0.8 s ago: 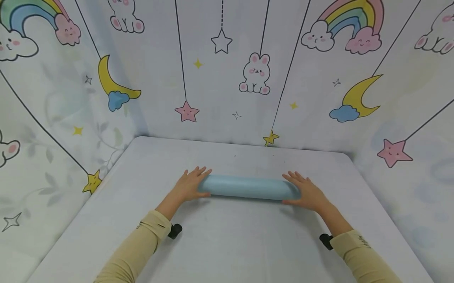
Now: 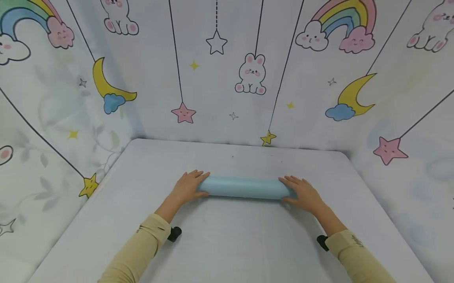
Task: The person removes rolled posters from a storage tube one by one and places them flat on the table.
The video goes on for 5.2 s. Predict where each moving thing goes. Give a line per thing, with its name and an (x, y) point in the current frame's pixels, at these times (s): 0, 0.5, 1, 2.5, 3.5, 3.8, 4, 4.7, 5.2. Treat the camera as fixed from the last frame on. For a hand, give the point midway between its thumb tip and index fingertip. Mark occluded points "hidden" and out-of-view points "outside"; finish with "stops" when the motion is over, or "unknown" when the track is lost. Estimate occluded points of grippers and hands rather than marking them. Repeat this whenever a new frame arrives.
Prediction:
light blue poster tube: (245, 188) (246, 187) (246, 188) (252, 196) (255, 200) stops
left hand: (209, 184) (209, 185) (209, 186) (214, 194) (216, 197) stops

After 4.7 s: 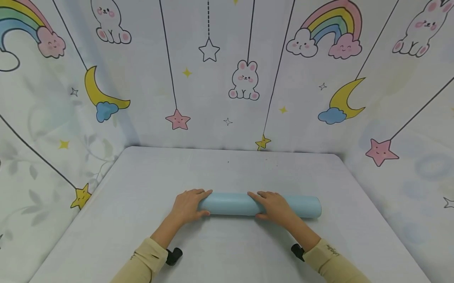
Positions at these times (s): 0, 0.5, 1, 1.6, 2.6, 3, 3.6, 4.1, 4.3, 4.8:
left hand: (212, 203) (211, 204) (207, 202) (186, 201) (187, 199) (187, 196) (189, 199) stops

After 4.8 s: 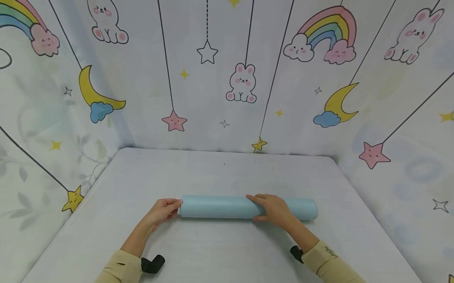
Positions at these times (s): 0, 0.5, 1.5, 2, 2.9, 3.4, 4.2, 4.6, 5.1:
light blue poster tube: (250, 208) (250, 208) (256, 208) (263, 208) (279, 209) (284, 209) stops
white-backed printed poster: (179, 209) (179, 209) (178, 207) (179, 208) (186, 208) (187, 208) stops
left hand: (183, 203) (182, 205) (174, 206) (168, 206) (166, 207) (161, 206) (173, 195) (205, 205) (210, 211)
right hand: (252, 210) (253, 210) (259, 210) (266, 210) (282, 210) (287, 211) stops

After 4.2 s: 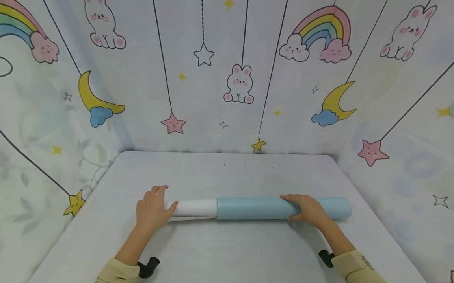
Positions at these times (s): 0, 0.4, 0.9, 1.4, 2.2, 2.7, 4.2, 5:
light blue poster tube: (284, 208) (284, 209) (284, 208) (294, 209) (304, 203) (307, 188) (312, 177) (313, 178)
left hand: (173, 196) (204, 205) (210, 212) (205, 211) (201, 213) (201, 213) (201, 214) (207, 214)
right hand: (287, 210) (287, 210) (287, 210) (296, 210) (306, 203) (308, 188) (311, 175) (270, 185)

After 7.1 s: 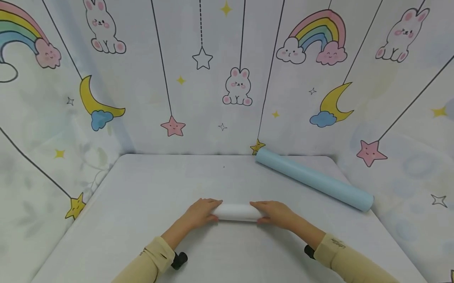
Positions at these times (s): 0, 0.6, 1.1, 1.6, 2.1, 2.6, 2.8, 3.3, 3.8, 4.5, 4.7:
white-backed printed poster: (236, 212) (236, 213) (233, 221) (236, 223) (236, 223) (236, 224) (236, 224) (237, 224) (237, 224) (233, 226) (232, 226)
left hand: (221, 212) (221, 215) (226, 227) (236, 232) (238, 232) (247, 230) (247, 228) (244, 229) (239, 223) (230, 226) (224, 225)
right hand: (255, 214) (256, 214) (252, 205) (243, 200) (241, 201) (239, 204) (239, 206) (242, 209) (245, 216) (245, 226) (247, 226)

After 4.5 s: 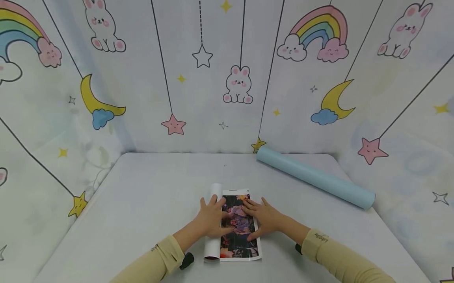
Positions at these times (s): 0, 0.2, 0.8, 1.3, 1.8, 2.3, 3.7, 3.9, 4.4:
white-backed printed poster: (233, 224) (233, 224) (229, 225) (229, 227) (229, 224) (234, 223) (232, 220) (234, 217) (236, 215)
left hand: (231, 224) (224, 222) (209, 225) (202, 224) (196, 224) (197, 225) (196, 228) (201, 224) (220, 215)
right hand: (246, 224) (248, 224) (254, 223) (258, 224) (266, 223) (271, 221) (271, 225) (268, 226) (263, 235)

